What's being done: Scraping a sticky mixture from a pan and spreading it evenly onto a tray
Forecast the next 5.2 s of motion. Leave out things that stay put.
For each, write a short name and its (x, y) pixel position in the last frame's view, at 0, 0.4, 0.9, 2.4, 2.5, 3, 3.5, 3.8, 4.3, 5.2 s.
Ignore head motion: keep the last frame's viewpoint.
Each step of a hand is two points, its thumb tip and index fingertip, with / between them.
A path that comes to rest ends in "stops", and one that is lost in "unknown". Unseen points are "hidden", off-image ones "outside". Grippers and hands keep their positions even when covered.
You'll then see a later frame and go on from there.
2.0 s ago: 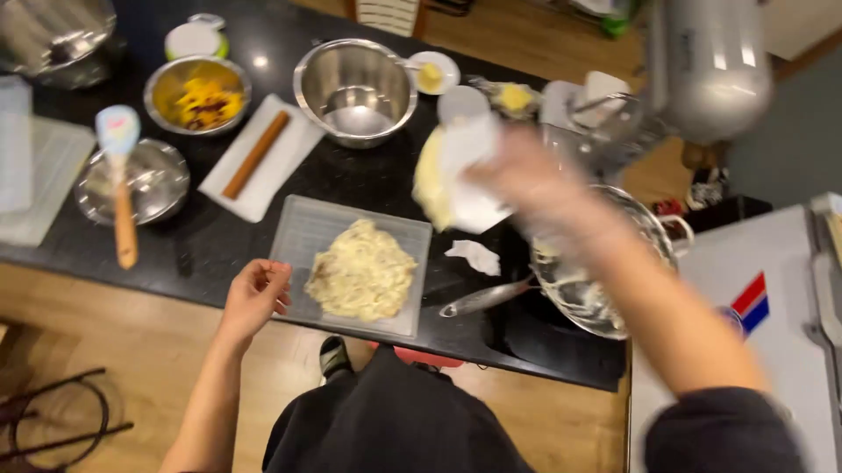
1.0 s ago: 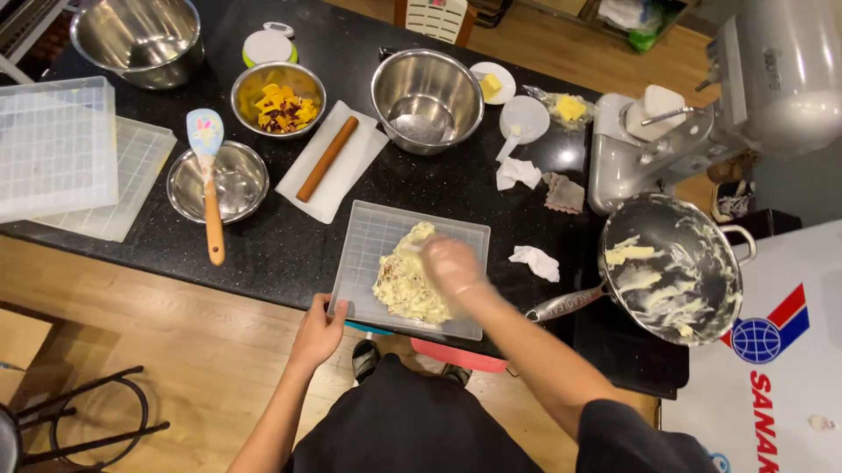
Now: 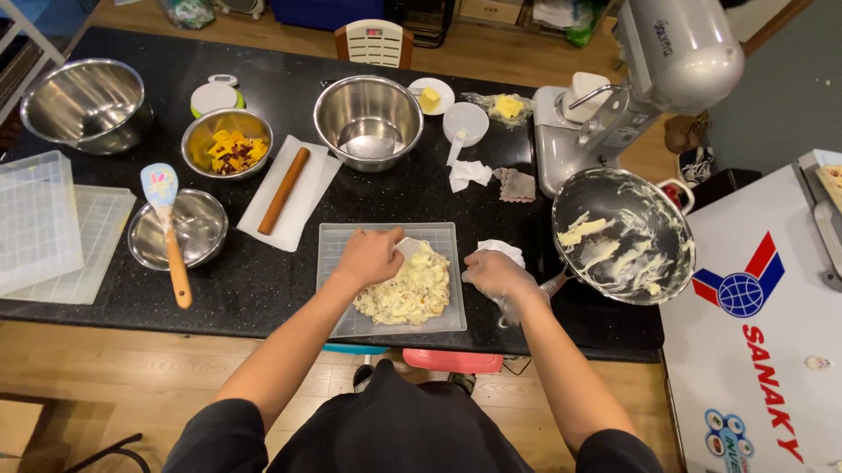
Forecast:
white plastic dough scraper: (407, 247) (395, 243) (376, 224) (337, 227) (338, 227) (358, 236) (356, 246) (347, 239) (369, 242) (348, 225)
left hand: (397, 255)/(402, 243) (393, 237)/(385, 243) (366, 220)/(366, 233) (333, 219)/(327, 237) (330, 218)/(323, 236) (345, 222)/(341, 238) (345, 224)/(340, 239) (324, 220)/(325, 239) (354, 230)/(353, 244) (318, 231)/(329, 241)
right hand: (465, 275)/(464, 263) (419, 251)/(411, 246) (379, 232)/(378, 242) (398, 244)/(406, 251) (402, 249)/(408, 252) (380, 244)/(390, 234) (391, 235)/(398, 247) (394, 273)/(399, 248) (380, 246)/(384, 253) (401, 249)/(401, 246)

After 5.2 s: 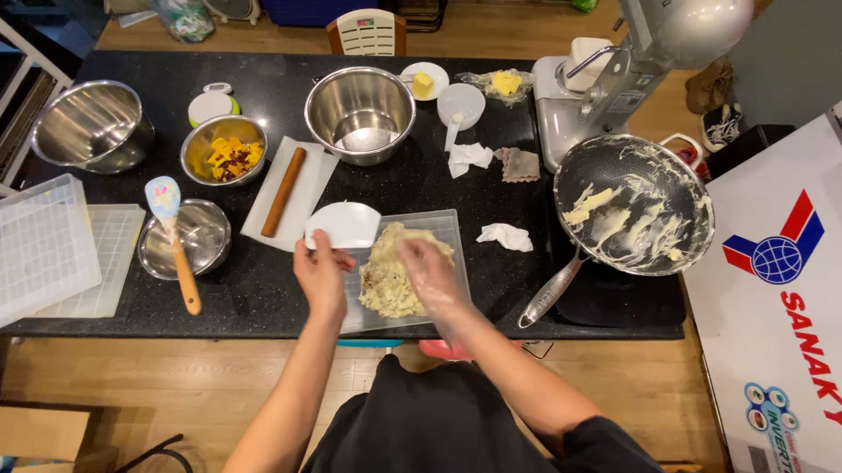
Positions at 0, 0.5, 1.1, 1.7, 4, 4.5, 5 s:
white plastic dough scraper: (343, 225) (597, 173) (634, 171) (602, 225) hidden (533, 119) (438, 217)
black frying pan with steel handle: (633, 205) (633, 205) (623, 206) (632, 208) (665, 191) stops
left hand: (314, 233)/(326, 242) (511, 279)/(497, 274) (579, 309)/(570, 295) (553, 305)/(548, 294) (552, 272)/(534, 265) (410, 259)/(410, 268) (343, 305)/(346, 310)
right hand: (396, 245)/(399, 242) (600, 174)/(613, 170) (628, 174)/(642, 151) (606, 233)/(592, 227) unknown

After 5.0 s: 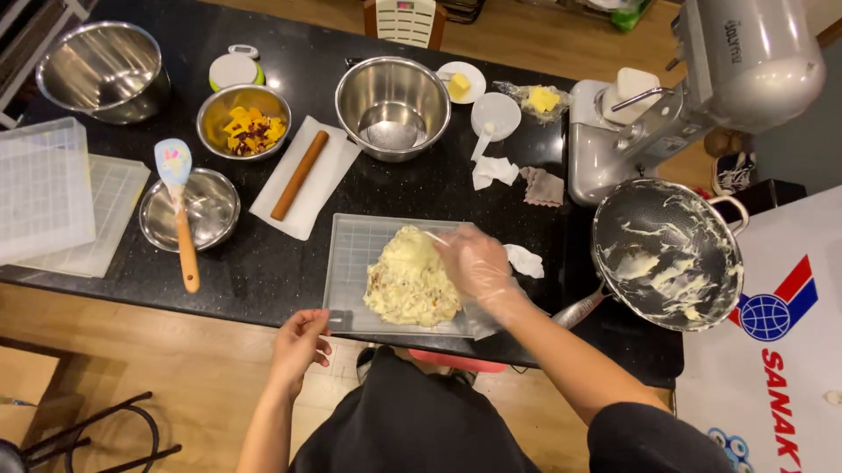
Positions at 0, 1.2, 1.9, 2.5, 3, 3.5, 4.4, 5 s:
white plastic dough scraper: (438, 240) (402, 235) (344, 209) (442, 231) (746, 243) (675, 217) (658, 310) (696, 269)
black frying pan with steel handle: (667, 255) (667, 255) (667, 255) (667, 255) (667, 255) (681, 250) (688, 252) (675, 260)
left hand: (325, 312)/(327, 317) (403, 232)/(404, 230) (317, 190)/(317, 193) (431, 239)/(414, 239) (547, 317)/(527, 301) (592, 319)/(572, 331) (592, 327)/(571, 333) (590, 326)/(568, 338)
right hand: (425, 250)/(442, 257) (405, 244)/(399, 242) (403, 269)/(403, 275) (441, 262)/(442, 239) (758, 230)/(737, 239) (677, 229)/(686, 233) (659, 310)/(665, 316) (700, 277)/(706, 283)

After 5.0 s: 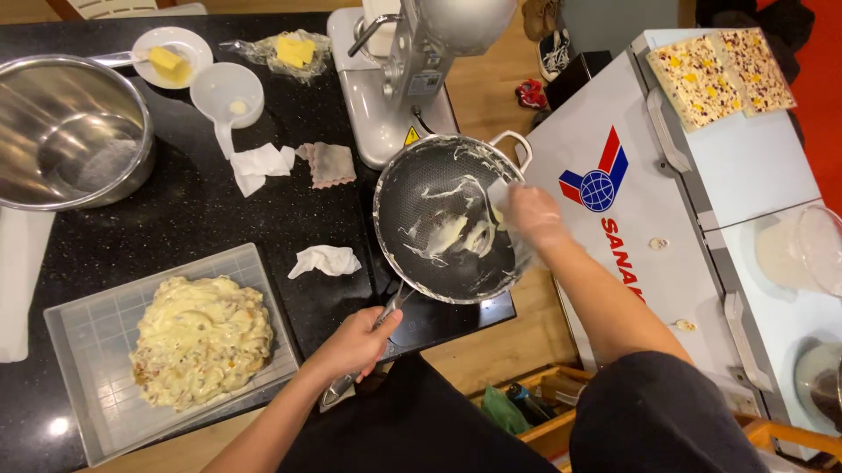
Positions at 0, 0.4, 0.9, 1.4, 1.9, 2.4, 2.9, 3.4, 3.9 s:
white plastic dough scraper: (499, 200) (481, 238) (474, 198) (482, 210) (460, 229) (414, 251) (464, 203) (334, 204) hidden
left hand: (401, 315)/(383, 336) (404, 316)/(387, 338) (409, 318)/(397, 340) (412, 316)/(398, 335) (410, 320)/(394, 339) (413, 323)/(404, 339) (409, 313)/(394, 331) (291, 323)/(301, 332) outside/(96, 471)
right hand: (503, 208)/(511, 210) (480, 250)/(491, 241) (457, 202)/(462, 191) (475, 211)/(498, 214) (451, 233)/(467, 226) (395, 252)/(414, 255) (450, 195)/(452, 206) (334, 206)/(335, 203) (177, 345)/(204, 347)

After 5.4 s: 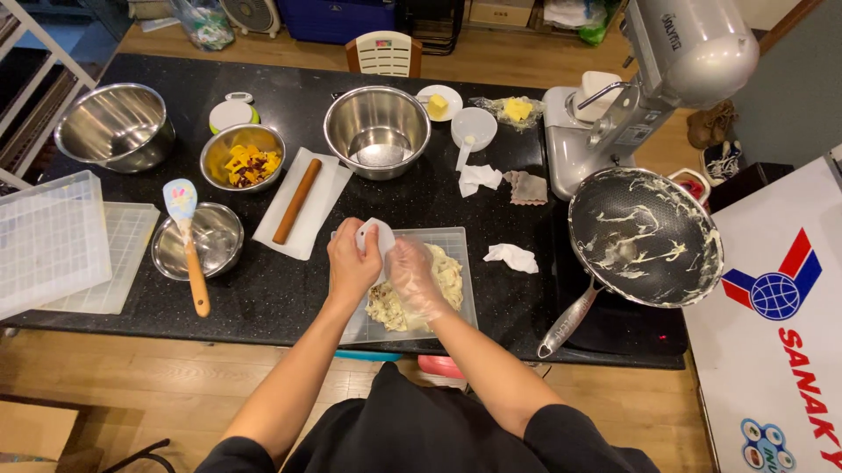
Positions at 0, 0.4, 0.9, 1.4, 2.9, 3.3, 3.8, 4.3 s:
white plastic dough scraper: (376, 244) (332, 228) (445, 228) (692, 211) (660, 220) (643, 227) (662, 231) (635, 239)
left hand: (373, 228)/(370, 235) (310, 204)/(308, 216) (424, 240)/(417, 237) (587, 325)/(569, 321) (589, 298)/(580, 316) (587, 302)/(569, 316) (578, 301)/(559, 315) (571, 307)/(553, 316)
right hand: (385, 250)/(378, 263) (405, 278)/(409, 285) (447, 252)/(461, 234) (685, 223)/(699, 211) (657, 225)/(669, 226) (643, 235)/(653, 235) (668, 237)/(662, 236) (629, 249)/(647, 239)

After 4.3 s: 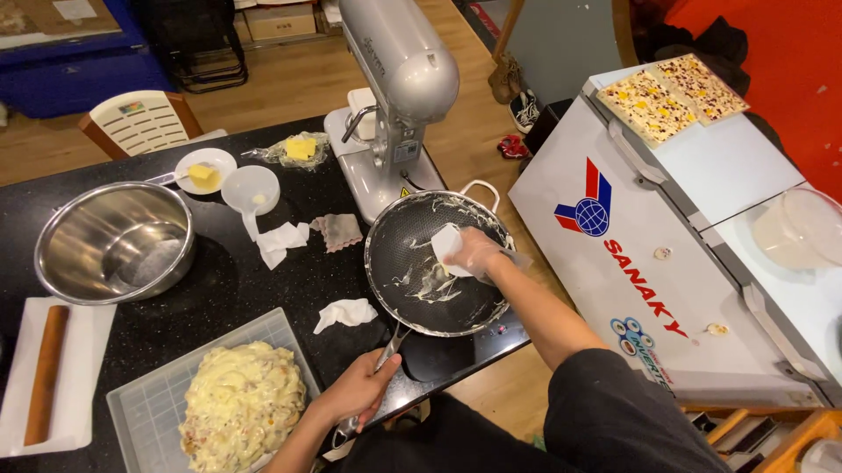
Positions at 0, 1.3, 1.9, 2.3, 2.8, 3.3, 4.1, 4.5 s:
white plastic dough scraper: (450, 248) (415, 267) (449, 260) (411, 277) (454, 218) (408, 278) (412, 280) (467, 236)
right hand: (447, 262)/(461, 243) (421, 285)/(429, 287) (447, 275)/(458, 275) (410, 297)/(424, 278) (469, 257)/(467, 240) (404, 291)/(420, 276) (405, 293)/(422, 256) (479, 245)/(480, 246)

